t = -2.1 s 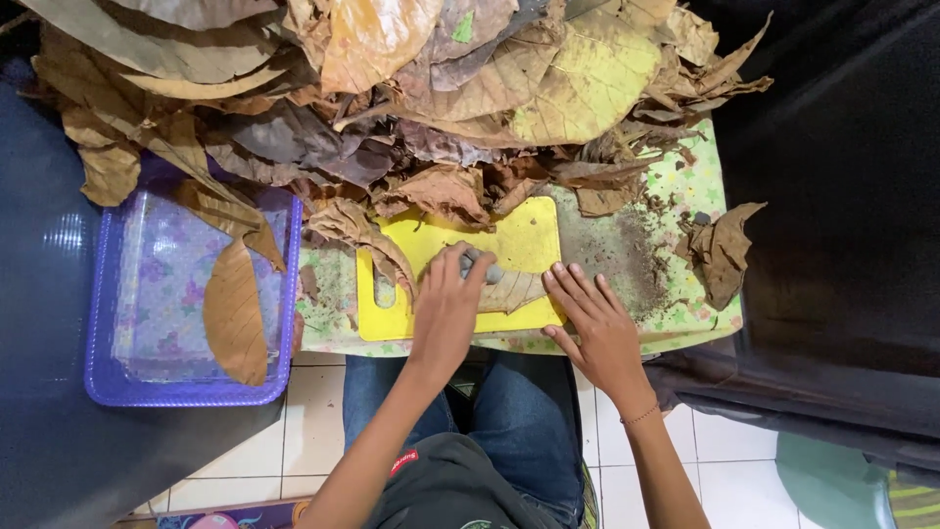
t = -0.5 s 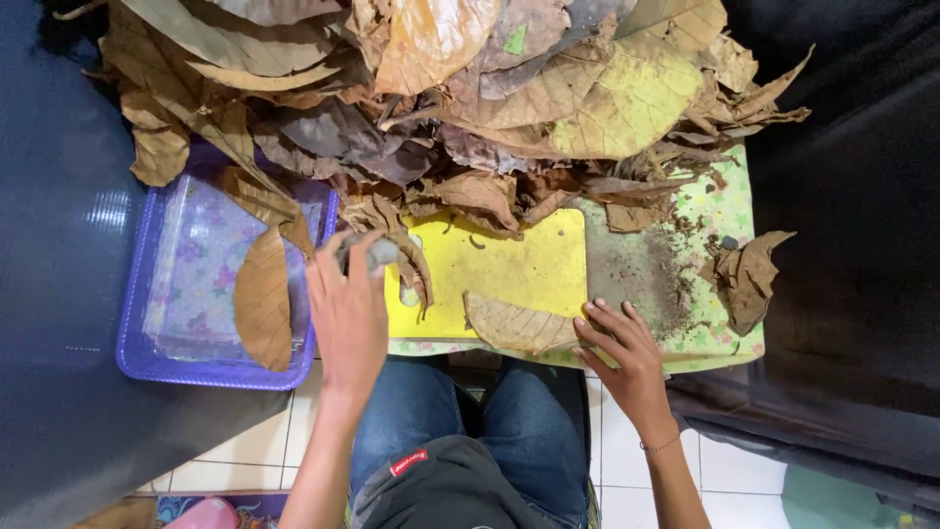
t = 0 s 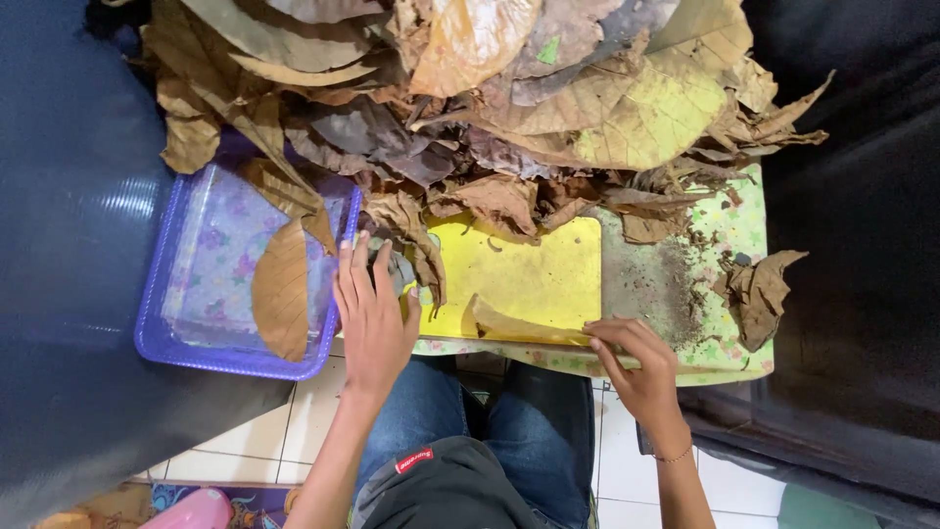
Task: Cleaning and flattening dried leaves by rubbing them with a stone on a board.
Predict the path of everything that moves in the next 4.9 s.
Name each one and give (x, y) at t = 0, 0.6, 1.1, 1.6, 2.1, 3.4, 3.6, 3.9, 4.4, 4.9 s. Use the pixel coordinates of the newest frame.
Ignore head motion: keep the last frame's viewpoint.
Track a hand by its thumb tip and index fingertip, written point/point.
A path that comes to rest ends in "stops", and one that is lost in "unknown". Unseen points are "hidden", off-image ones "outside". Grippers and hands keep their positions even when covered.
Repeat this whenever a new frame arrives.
gray crumpled cloth wad: (394, 270) (374, 289) stops
small yellow-brown half leaf: (526, 328) (345, 267) (228, 282) (228, 289) (232, 269) (227, 295) stops
left hand: (411, 293)/(390, 246) (305, 306)/(256, 252) (193, 318)/(196, 326) (199, 329)/(168, 320) (248, 292)/(221, 274) (368, 242)/(360, 226) (383, 228)/(373, 200) outside outside outside
right hand: (589, 336)/(581, 329) (349, 232)/(364, 260) (218, 215)/(225, 220) (240, 249)/(229, 220) (470, 254)/(469, 243) (594, 273)/(597, 259) (589, 288)/(595, 277) (589, 291)/(596, 278) (592, 294)/(603, 276) (594, 295)/(606, 277)

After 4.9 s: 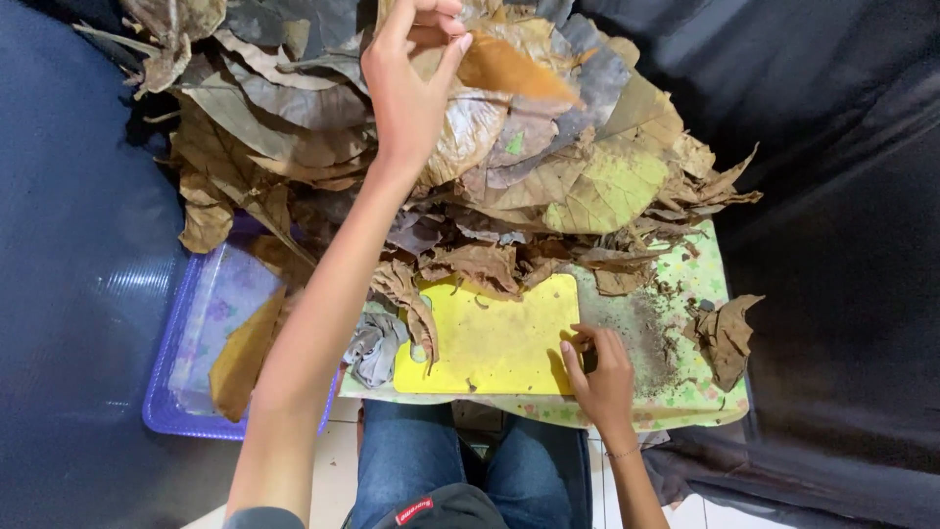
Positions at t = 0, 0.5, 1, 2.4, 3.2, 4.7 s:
gray crumpled cloth wad: (374, 345) (374, 345) (374, 345) (372, 345) (530, 340) (518, 332)
small tan half leaf: (511, 71) (516, 266) (491, 351) (502, 345) (491, 330) (497, 336)
left hand: (469, 39)/(458, 7) (492, 269)/(478, 253) (482, 338)/(469, 325) (376, 357)/(358, 332) (541, 353)/(537, 326) (508, 343)/(526, 322)
right hand: (565, 345)/(574, 329) (579, 314)/(600, 262) (519, 353)/(526, 302) (557, 333)/(550, 322) (566, 349)/(550, 341) (557, 350)/(550, 343)

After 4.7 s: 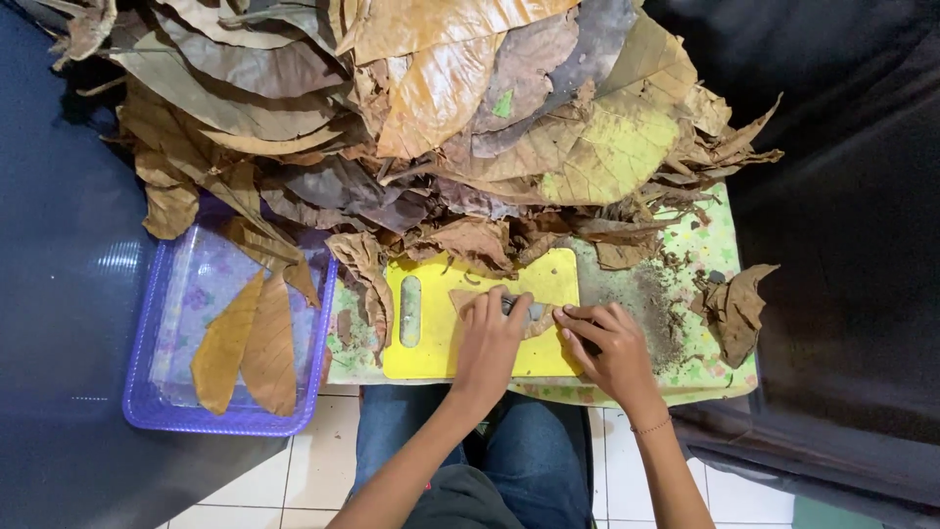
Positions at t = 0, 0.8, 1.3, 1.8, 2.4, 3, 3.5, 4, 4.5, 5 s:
gray crumpled cloth wad: (521, 307) (497, 301) (515, 311) (458, 299) (437, 304) (486, 315) (517, 302) (521, 312) (498, 295) (430, 289)
small tan half leaf: (499, 312) (519, 319) (515, 318) (501, 318) (491, 358) (520, 306) (531, 311) (514, 313) (523, 313) (506, 314)
left hand: (511, 322)/(530, 300) (506, 321)/(511, 295) (510, 329)/(524, 304) (473, 318)/(470, 293) (450, 318)/(446, 294) (500, 328)/(497, 300) (519, 323)/(523, 296) (523, 329)/(532, 299) (507, 318)/(510, 287) (445, 307)/(433, 276)
right hand: (564, 329)/(556, 321) (563, 330)/(556, 322) (563, 331)/(556, 324) (535, 357)/(535, 311) (535, 375)/(535, 372) (554, 313)/(558, 306) (561, 324)/(559, 309) stops

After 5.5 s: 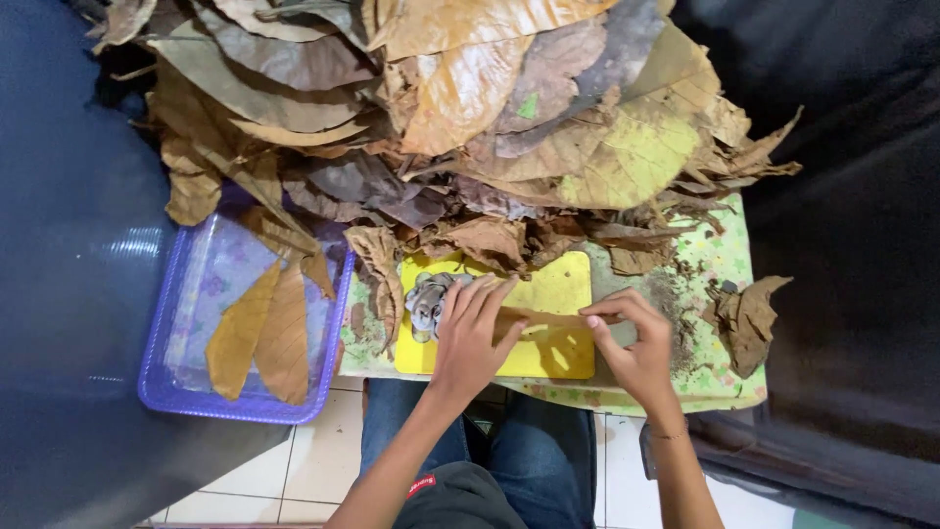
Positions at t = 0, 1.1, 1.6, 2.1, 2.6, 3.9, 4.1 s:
small tan half leaf: (538, 317) (253, 316) (248, 317) (251, 325) stops
left hand: (528, 322)/(516, 279) (212, 371)/(226, 351) (221, 361)/(217, 357) (243, 332)/(238, 314) (546, 481)/(592, 396) (427, 34)/outside (422, 32)/outside
right hand: (591, 313)/(584, 311) (282, 305)/(280, 293) (349, 338)/(336, 315) (577, 368)/(583, 353) (641, 400)/(578, 336) (573, 23)/outside (580, 21)/outside

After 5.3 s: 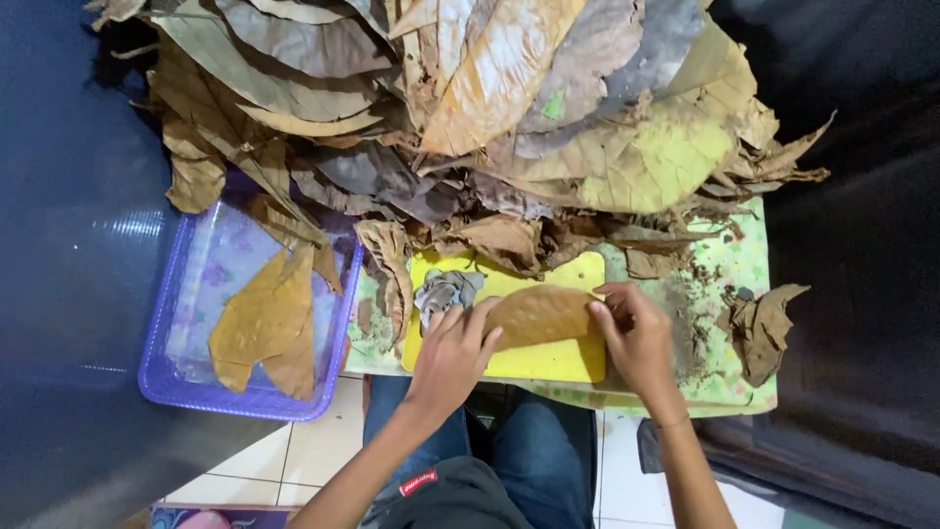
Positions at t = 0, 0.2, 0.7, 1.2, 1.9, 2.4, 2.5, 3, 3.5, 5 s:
gray crumpled cloth wad: (446, 295) (446, 295) (458, 283) (478, 283) (581, 318) (478, 288) (511, 296) (499, 294) (564, 311) (482, 301)
left hand: (499, 326)/(498, 300) (507, 335)/(498, 317) (462, 308)/(475, 270) (487, 306)/(501, 270) (570, 328)/(603, 311) (486, 309)/(510, 280) (514, 315)/(539, 285) (502, 315)/(524, 284) (549, 325)/(575, 297) (494, 319)/(505, 289)
right hand: (596, 301)/(599, 292) (587, 307)/(590, 304) (580, 309)/(586, 300) (539, 315)/(545, 292) (609, 336)/(599, 321) (605, 337)/(596, 312) (600, 340)/(592, 311) (593, 341)/(590, 304) (586, 348)/(587, 303) (619, 338)/(600, 322)

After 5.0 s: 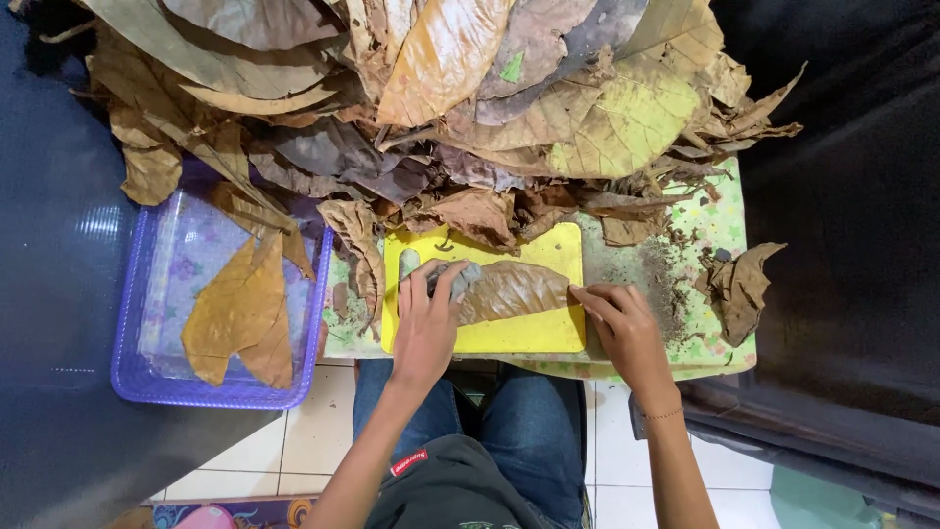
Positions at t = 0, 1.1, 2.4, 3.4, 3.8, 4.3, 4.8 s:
gray crumpled cloth wad: (448, 279) (527, 294) (515, 276) (472, 264) (513, 287) (478, 267) (454, 259)
long glossy brown half leaf: (508, 291) (509, 297) (496, 275) (510, 283) stops
left hand: (459, 296)/(468, 265) (521, 308)/(544, 281) (514, 296)/(541, 267) (476, 275)/(499, 251) (504, 302)/(537, 275) (481, 290)/(508, 251) (458, 280)/(474, 242)
right hand: (589, 307)/(569, 291) (582, 268)/(573, 267) (581, 273)/(573, 267) (582, 277)/(572, 270) (577, 274)/(572, 270) (559, 279)/(570, 271) (565, 279)/(573, 274)

